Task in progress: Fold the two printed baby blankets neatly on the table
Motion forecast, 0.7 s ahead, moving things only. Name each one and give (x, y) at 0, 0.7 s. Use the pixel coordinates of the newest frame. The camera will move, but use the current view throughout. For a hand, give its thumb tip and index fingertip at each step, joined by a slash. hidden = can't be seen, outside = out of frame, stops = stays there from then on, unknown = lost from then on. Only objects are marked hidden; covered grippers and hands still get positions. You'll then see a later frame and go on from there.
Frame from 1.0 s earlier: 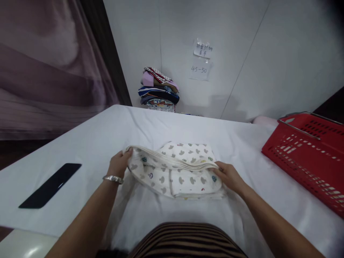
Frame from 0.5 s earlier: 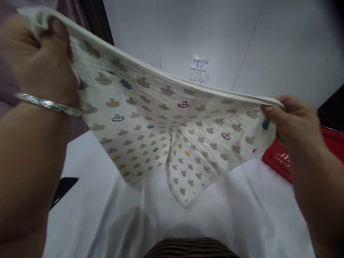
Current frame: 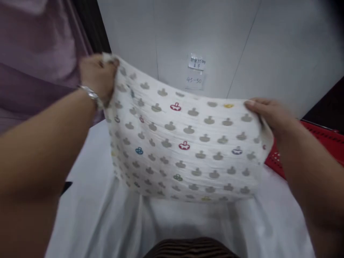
white mushroom-print baby blanket: (183, 143) (169, 181)
right hand: (249, 104)/(242, 109) (203, 177)/(201, 174)

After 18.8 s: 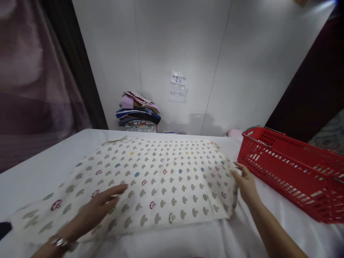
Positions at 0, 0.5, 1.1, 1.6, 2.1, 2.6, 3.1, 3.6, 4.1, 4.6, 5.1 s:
white mushroom-print baby blanket: (148, 181) (137, 183) (137, 189) (137, 185) (139, 183) (138, 180) (139, 179) (139, 179) (140, 179) (140, 180) (150, 181)
left hand: (131, 193)/(136, 187) (160, 168)/(165, 170) (163, 170)/(160, 165) (173, 185)/(172, 180) (159, 168)/(155, 168) (170, 171)/(167, 168) (174, 175)/(177, 171) (176, 180)/(179, 175) (177, 185)/(180, 181) (181, 188)/(185, 184) (162, 190)/(167, 187)
right hand: (231, 174)/(232, 167) (196, 255)/(179, 233) (199, 199)/(197, 200) (170, 175)/(172, 176) (173, 172)/(174, 172) (174, 172)/(175, 172) (175, 172)/(176, 173) (176, 173)/(177, 175) (176, 173)/(176, 177) (175, 174)/(176, 178) (217, 151)/(216, 151)

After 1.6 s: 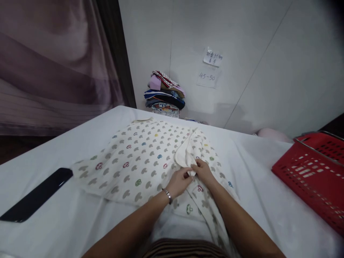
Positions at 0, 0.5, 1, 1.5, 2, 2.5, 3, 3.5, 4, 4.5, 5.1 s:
white mushroom-print baby blanket: (159, 166) (161, 165) (162, 164) (163, 163) (163, 163) (164, 164) (164, 164) (172, 167) (175, 170) (172, 174) (175, 173)
left hand: (193, 176)/(193, 170) (180, 155)/(176, 154) (193, 162)/(190, 158) (197, 168)/(201, 164) (199, 173)/(203, 169) (200, 179)/(203, 175) (203, 183)/(208, 179) (183, 178)/(187, 177) (184, 151)/(188, 144) (180, 159)/(181, 160) (182, 153)/(181, 155)
right hand: (191, 165)/(192, 166) (195, 164)/(196, 163) (198, 164)/(198, 164) (199, 165)/(199, 166) (200, 166)/(200, 168) (200, 166)/(199, 170) (199, 167)/(199, 171) (256, 154)/(253, 153) (321, 178)/(309, 168) (298, 212)/(288, 201) (292, 217)/(284, 206)

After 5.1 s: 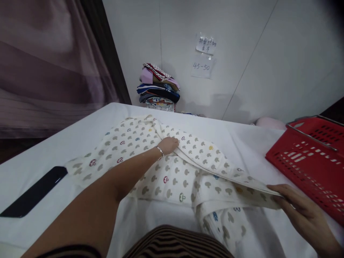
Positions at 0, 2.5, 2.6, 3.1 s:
white mushroom-print baby blanket: (167, 165) (172, 168) (173, 152) (174, 106)
left hand: (175, 145)/(175, 147) (155, 120)/(149, 123) (161, 97)/(156, 99) (169, 69)/(162, 71)
right hand: (277, 198)/(269, 189) (286, 152)/(284, 154) (274, 126)/(276, 127) (301, 107)/(300, 106)

